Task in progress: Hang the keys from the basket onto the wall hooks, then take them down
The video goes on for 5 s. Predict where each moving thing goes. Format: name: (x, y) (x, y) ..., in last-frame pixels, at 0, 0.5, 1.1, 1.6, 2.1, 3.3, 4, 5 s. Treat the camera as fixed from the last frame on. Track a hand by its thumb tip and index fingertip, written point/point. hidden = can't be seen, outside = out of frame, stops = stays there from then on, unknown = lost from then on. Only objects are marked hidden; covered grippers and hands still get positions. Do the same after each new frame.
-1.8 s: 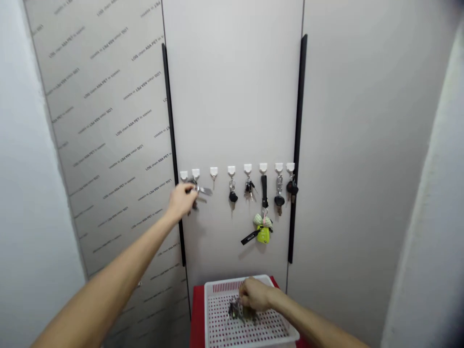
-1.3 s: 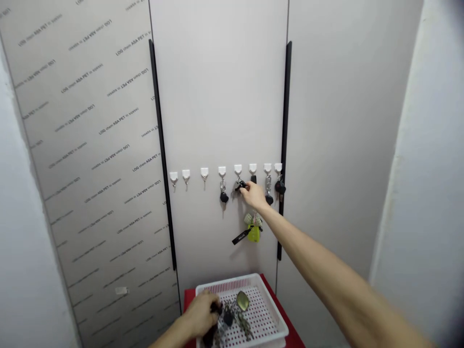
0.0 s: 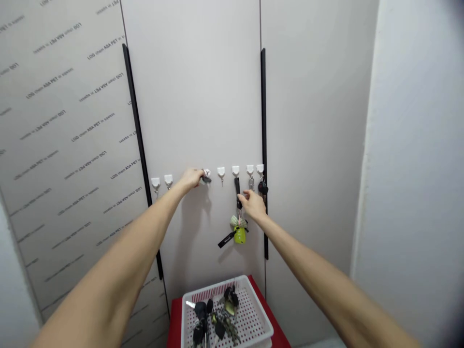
key bunch with silver clip: (202, 310) (202, 310) hidden hidden hidden hidden hidden (189, 323)
black and silver keys on linked rings: (206, 179) (205, 181) (213, 300) hidden hidden hidden hidden hidden
green plush keychain with black strap: (239, 228) (238, 226) (231, 337) stops
single black key with metal clip: (251, 184) (251, 184) (251, 184) (252, 188) (262, 197) hidden hidden hidden
left hand: (205, 176)/(205, 179) (204, 179)/(204, 184) (210, 295)/(214, 295) (201, 330)/(209, 320) (201, 328)/(208, 324) (189, 246)/(193, 261) (193, 246)/(198, 269) (195, 305)/(197, 306)
right hand: (240, 197)/(242, 197) (234, 197)/(236, 205) (241, 215)/(241, 213) (254, 185)/(254, 188) (258, 190)/(262, 194) (225, 240)/(228, 260) (202, 247)/(207, 272) (200, 303)/(196, 309)

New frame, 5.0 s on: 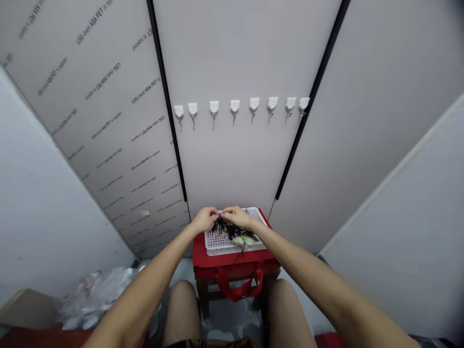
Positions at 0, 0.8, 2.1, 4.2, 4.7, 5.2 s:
key bunch with silver clip: (219, 222) (213, 206) (205, 176) hidden (184, 149) (184, 149)
left hand: (218, 217)/(219, 218) (209, 195)/(205, 192) (204, 163)/(207, 165) (233, 229)/(233, 229) (227, 209)/(225, 208) (217, 203)/(216, 203)
right hand: (222, 216)/(219, 219) (216, 210)/(214, 197) (202, 152)/(199, 153) (243, 225)/(236, 222) (237, 218)/(228, 212) (223, 209)/(222, 211)

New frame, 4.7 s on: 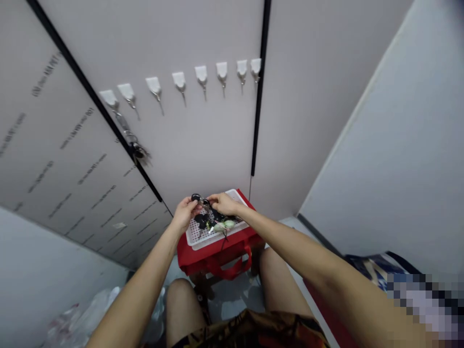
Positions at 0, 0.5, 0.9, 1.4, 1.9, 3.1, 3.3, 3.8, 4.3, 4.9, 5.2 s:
bunch of wide black-headed keys: (202, 221) (202, 221) (202, 221) (202, 221) (202, 221) (202, 221) (201, 222) (194, 212) (189, 198) (158, 107) (163, 118)
black and silver keys on linked rings: (198, 202) (191, 200) (191, 196) (192, 196) (192, 201) (143, 126) stops
left hand: (199, 201)/(198, 201) (185, 198)/(184, 199) (178, 200)/(179, 199) (185, 200)/(185, 197) (183, 190)/(182, 190) (188, 215)/(191, 207) (197, 224)/(203, 220) (192, 210)/(194, 211) (185, 189)/(186, 189) (151, 111)/(156, 101) (167, 156)/(167, 144)
right hand: (213, 207)/(204, 203) (194, 203)/(194, 205) (192, 192)/(195, 195) (192, 191)/(194, 193) (186, 199)/(188, 197) (206, 213)/(202, 213) (213, 217)/(206, 218) (210, 214)/(205, 213) (187, 191)/(189, 192) (158, 97)/(158, 99) (179, 131)/(176, 129)

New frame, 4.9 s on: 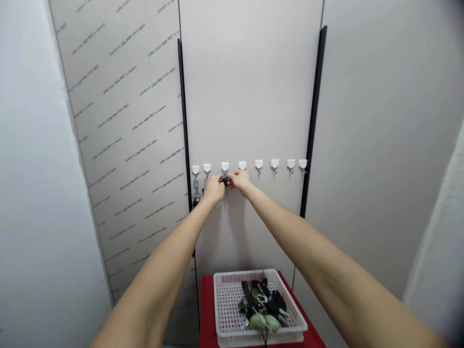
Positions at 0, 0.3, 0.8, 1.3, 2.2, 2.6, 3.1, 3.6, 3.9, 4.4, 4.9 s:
key bunch with brass charm: hidden hidden hidden hidden (257, 309) (257, 309) (257, 309) (257, 309) (257, 309) (253, 306) (249, 296)
green plush keychain with black strap: (263, 322) (263, 322) (263, 318) (251, 264) (256, 282) (250, 282) (250, 232) (255, 218) (248, 228) stops
left hand: (222, 185)/(226, 177) (223, 219)/(224, 208) (265, 326)/(266, 316) (245, 264)/(249, 264) (244, 234)/(249, 235) (247, 220)/(252, 217) (247, 186)/(243, 179) (241, 174)/(243, 174) (244, 204)/(246, 198) (243, 312)/(244, 307) (245, 291)/(246, 284)
right hand: (228, 176)/(229, 177) (237, 201)/(234, 199) (272, 334)/(264, 323) (261, 255)/(261, 259) (256, 257)/(254, 256) (246, 230)/(243, 227) (252, 191)/(250, 193) (250, 180)/(247, 187) (254, 205)/(251, 202) (264, 305)/(260, 298) (249, 291)/(241, 286)

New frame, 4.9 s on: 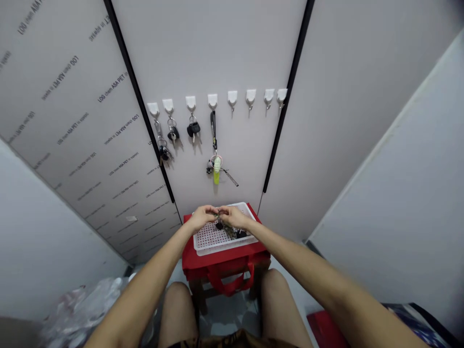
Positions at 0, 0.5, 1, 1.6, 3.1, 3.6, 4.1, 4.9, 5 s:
key bunch with brass charm: (220, 221) (217, 210) (220, 197) (236, 133) stops
single black key with metal clip: (241, 231) (241, 231) (241, 231) (241, 231) (241, 231) (230, 234) (235, 223) (248, 130) (248, 133)
left hand: (216, 219)/(217, 214) (210, 204)/(211, 196) (207, 190)/(208, 185) (234, 138)/(237, 123) (226, 232)/(231, 230) (227, 239)/(227, 238) (228, 209)/(232, 209) (247, 146)/(252, 134) (241, 171)/(245, 162)
right hand: (220, 218)/(214, 216) (219, 207)/(219, 209) (227, 194)/(227, 194) (238, 110)/(239, 110) unknown

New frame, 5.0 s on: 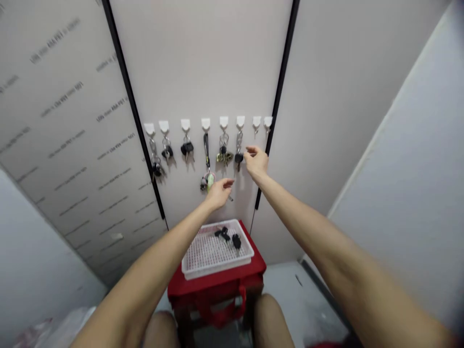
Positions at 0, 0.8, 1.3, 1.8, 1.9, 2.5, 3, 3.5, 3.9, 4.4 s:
bunch of small black keys: (223, 234) (220, 241) (225, 213) (255, 140) (256, 137) (254, 144) stops
keys with black fob: (236, 242) (236, 242) (236, 242) (236, 242) (236, 242) (236, 242) (236, 242) (253, 185) (270, 145) (266, 147)
left hand: (230, 191)/(235, 183) (209, 250)/(214, 243) (226, 220)/(228, 212) (253, 151)/(255, 138) (253, 150)/(254, 137) (226, 228)/(229, 221) (221, 252)/(227, 245) (255, 194)/(255, 176) (270, 157)/(271, 141) (249, 172)/(248, 159)
right hand: (245, 155)/(245, 151) (226, 239)/(224, 241) (228, 207)/(227, 210) (261, 133)/(258, 135) (260, 131)/(258, 134) (244, 223)/(239, 222) (237, 237)/(235, 238) (257, 173)/(256, 176) (274, 132)/(271, 134) (272, 140)/(271, 143)

